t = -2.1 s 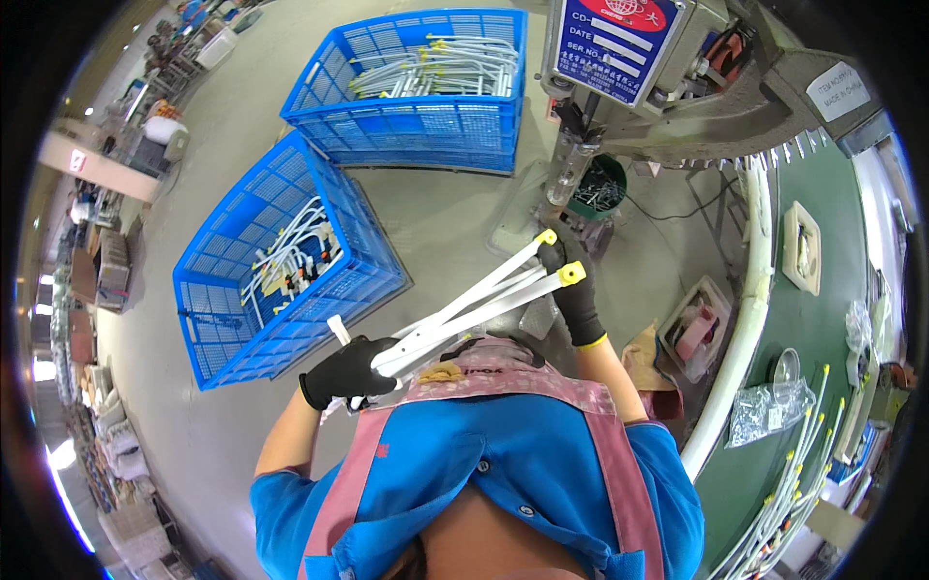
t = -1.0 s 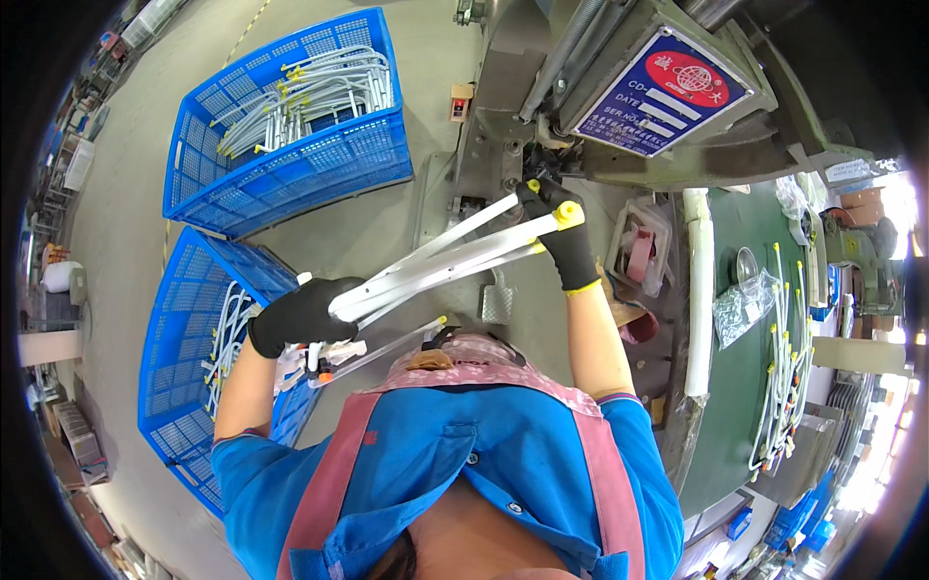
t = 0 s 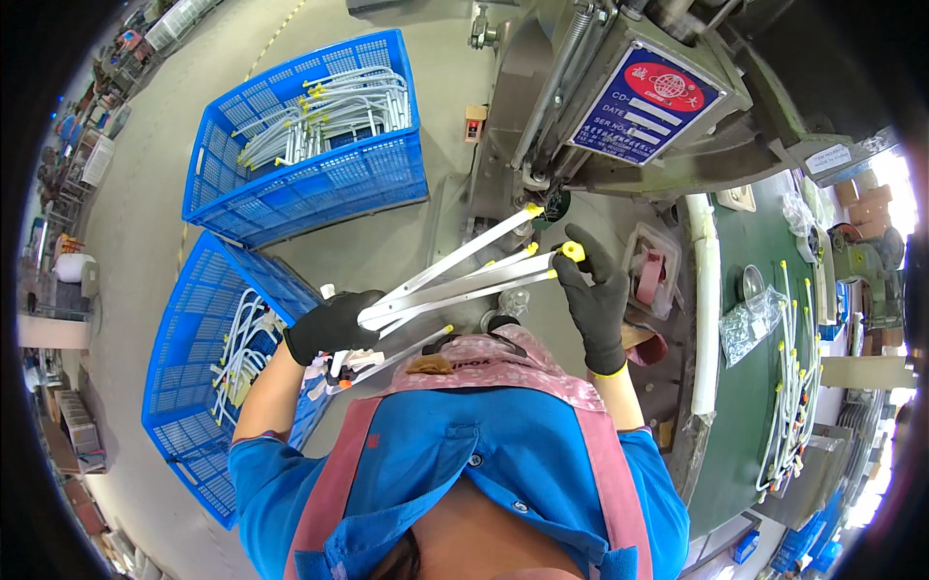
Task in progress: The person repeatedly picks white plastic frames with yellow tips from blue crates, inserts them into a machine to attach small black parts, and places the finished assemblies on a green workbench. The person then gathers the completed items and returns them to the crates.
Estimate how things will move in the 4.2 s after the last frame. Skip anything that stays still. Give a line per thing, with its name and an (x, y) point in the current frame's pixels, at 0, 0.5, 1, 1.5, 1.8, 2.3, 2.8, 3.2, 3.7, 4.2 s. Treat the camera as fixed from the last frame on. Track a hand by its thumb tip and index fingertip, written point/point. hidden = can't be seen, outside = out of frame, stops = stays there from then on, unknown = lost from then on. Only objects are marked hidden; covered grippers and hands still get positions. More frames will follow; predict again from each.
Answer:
bundle of white U-shaped tube frames with yellow tips: (436, 290) (414, 296) (426, 279) (432, 277) (431, 280) (425, 291) (431, 288) (428, 291) (426, 312) (422, 324)
left hand: (376, 341)/(385, 301) (362, 357)/(362, 307) (382, 331)/(386, 287) (391, 336)/(393, 281) (394, 340)/(396, 285) (385, 349)/(391, 292) (387, 351)/(394, 300) (387, 354)/(393, 301) (369, 379)/(375, 325) (335, 391)/(345, 345)
right hand: (558, 261)/(567, 226) (546, 238)/(556, 211) (542, 205)/(548, 190) (547, 203)/(554, 192) (542, 202)/(550, 189) (525, 194)/(524, 194) (544, 227)/(539, 222) (544, 240)/(542, 241) (532, 249)/(536, 241) (551, 219)/(542, 206)

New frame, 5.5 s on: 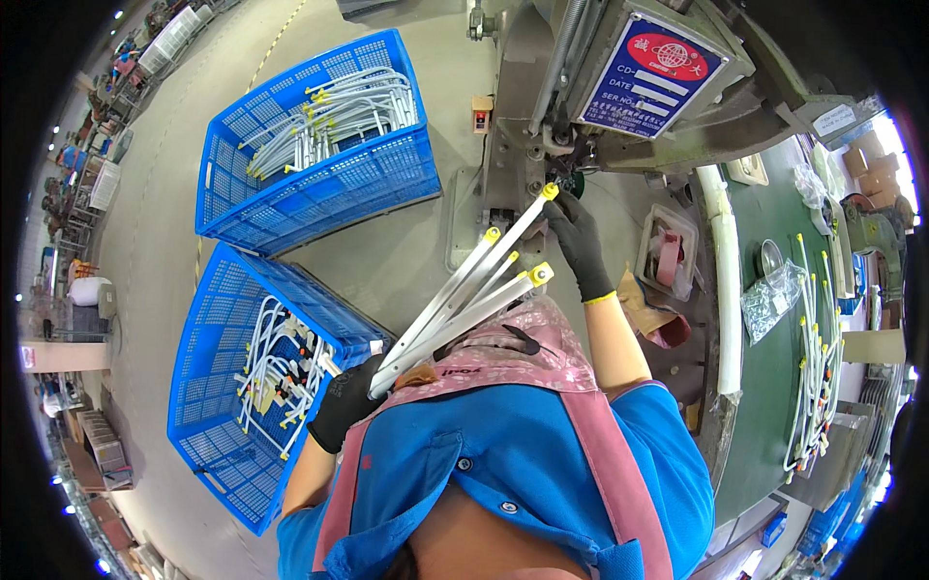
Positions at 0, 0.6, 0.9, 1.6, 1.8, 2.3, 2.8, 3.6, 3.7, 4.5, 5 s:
bundle of white U-shaped tube frames with yellow tips: (450, 315) (473, 315) (503, 338) (757, 444) (815, 452) (811, 465) (817, 461) hidden hidden (819, 381) (815, 381)
left hand: (388, 393)/(388, 358) (416, 385)/(422, 355) (425, 391)/(433, 364) (719, 443)/(747, 447) (784, 459)/(808, 461) (762, 385)/(766, 359) (776, 385)/(774, 388) unknown
right hand: (549, 205)/(549, 192) (591, 264)/(591, 235) (511, 381)/(497, 311) (689, 477)/(706, 434) (748, 513)/(768, 477) (777, 545)/(792, 528) (794, 530)/(798, 519) (821, 426)/(832, 426) (787, 440)/(793, 440) (712, 452)/(712, 452) (696, 447)/(703, 445)

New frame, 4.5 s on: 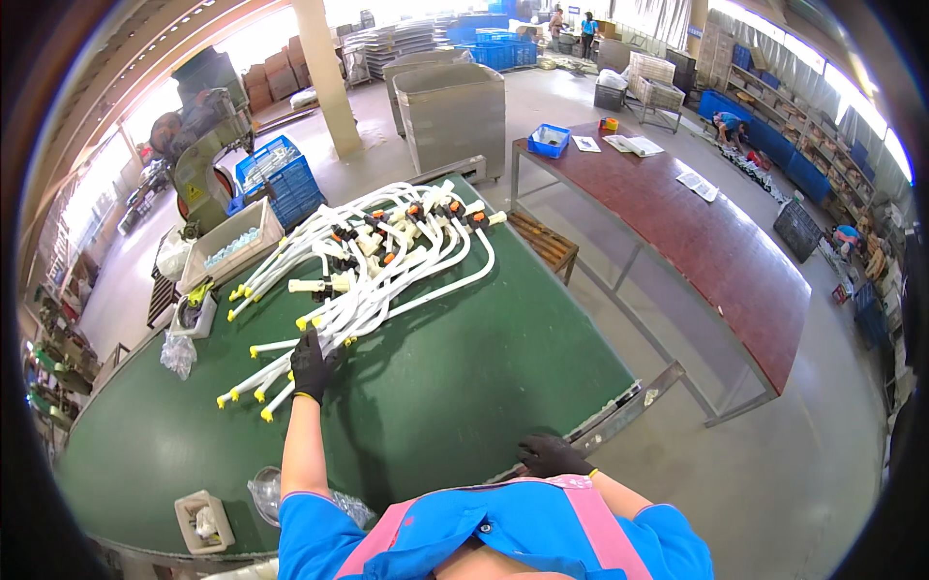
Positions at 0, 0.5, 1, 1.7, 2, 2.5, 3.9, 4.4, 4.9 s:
left hand: (335, 353)/(311, 329) (384, 553)/(372, 544) outside outside outside outside outside outside outside
right hand: (521, 463)/(521, 456) (523, 481)/(516, 464) (525, 509)/(504, 487) outside outside outside outside stops

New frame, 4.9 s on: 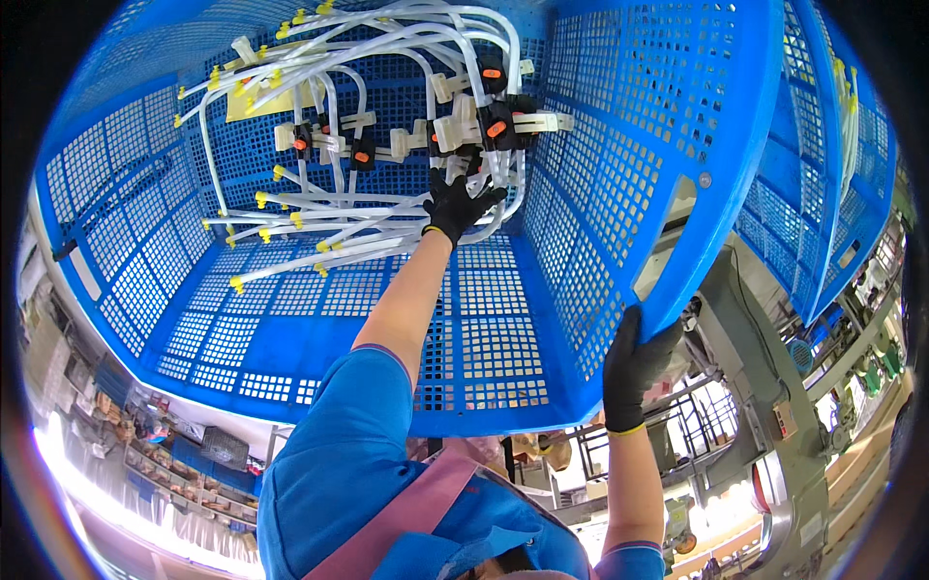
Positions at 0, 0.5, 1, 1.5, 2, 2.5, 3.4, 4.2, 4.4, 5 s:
bundle of white U-shaped tube frames with yellow tips: (406, 138) (417, 142) (392, 143) hidden outside outside (599, 527) (643, 521) (646, 545) (650, 551)
left hand: (504, 200)/(466, 172) (511, 227)/(489, 190) (459, 256)/(449, 239) outside/(146, 552) unknown
right hand: (633, 311)/(662, 308) (632, 308)/(663, 304) (630, 296)/(657, 291) (617, 259)/(652, 254) outside outside (566, 550)/(568, 547) (690, 526)/(701, 519) (702, 519)/(716, 511) (713, 525)/(721, 511)

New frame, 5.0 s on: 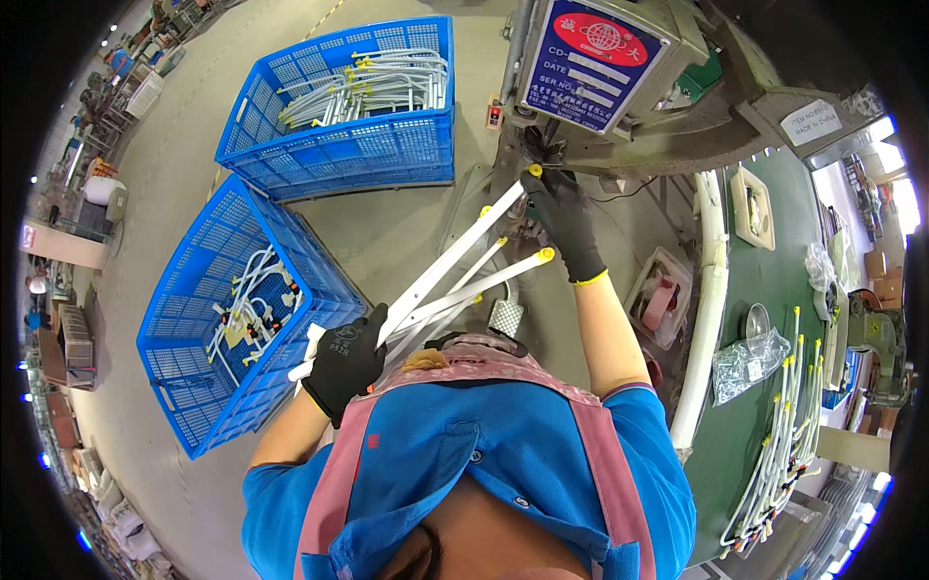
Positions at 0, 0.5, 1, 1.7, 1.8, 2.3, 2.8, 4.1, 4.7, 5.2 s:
bundle of white U-shaped tube frames with yellow tips: (433, 293) (427, 298) (429, 295) (436, 290) (434, 289) (433, 277) (439, 256) (448, 265) (416, 274) (399, 258)
left hand: (382, 345)/(384, 308) (381, 343)/(390, 310) (385, 336)/(395, 302) (386, 339)/(391, 296) (384, 339)/(390, 293) (378, 313)/(400, 257) (379, 284)/(405, 232) (392, 306)/(411, 249) (361, 314)/(379, 266) (364, 301)/(367, 251)
right hand: (528, 184)/(531, 175) (522, 189)/(527, 182) (503, 242)/(508, 226) (491, 236)/(500, 233) (491, 235)/(501, 233) (525, 206)/(530, 203) (536, 182)/(545, 176) (562, 234)/(577, 228) (537, 236)/(544, 218) (537, 186)/(546, 179)

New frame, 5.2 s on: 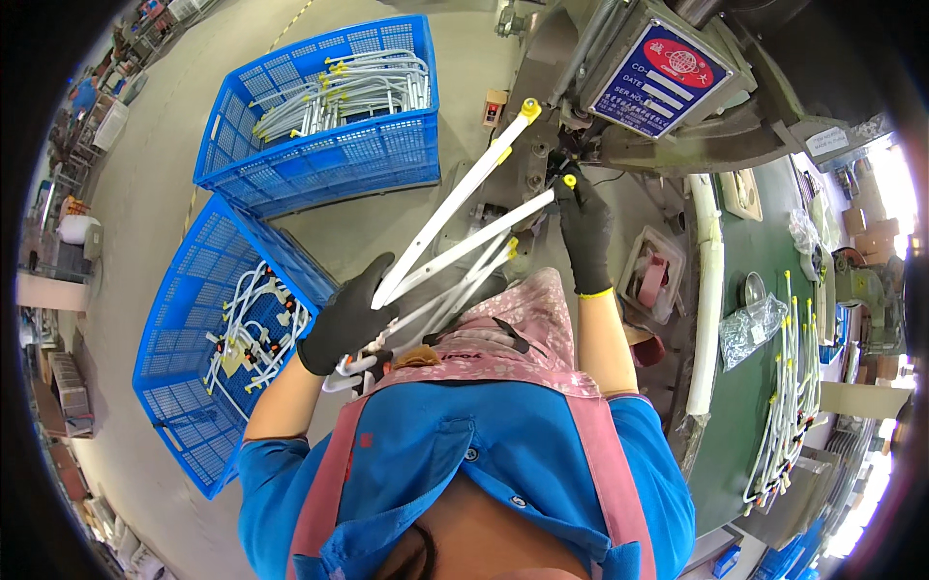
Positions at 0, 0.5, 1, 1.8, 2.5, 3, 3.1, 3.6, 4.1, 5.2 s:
bundle of white U-shaped tube frames with yellow tips: (428, 264) (429, 257) (432, 262) (418, 249) (360, 387) (418, 403) (418, 390) (432, 331) (394, 351) (462, 280)
left hand: (394, 312)/(390, 259) (393, 307)/(378, 247) (398, 314)/(384, 259) (383, 294)/(375, 236) (344, 494)/(239, 414) (271, 484)/(251, 461) (293, 446)/(281, 431) (488, 377)/(411, 336) (417, 406)/(380, 367) (405, 347)/(411, 286)
right hand: (559, 181)/(564, 174) (553, 177)/(557, 168) (541, 188)/(549, 177) (537, 261)/(536, 260) (447, 259)/(431, 251) (534, 304)/(463, 299) (537, 318)/(477, 309) (417, 344)/(414, 357) (425, 376)/(407, 364) (559, 179)/(560, 178)

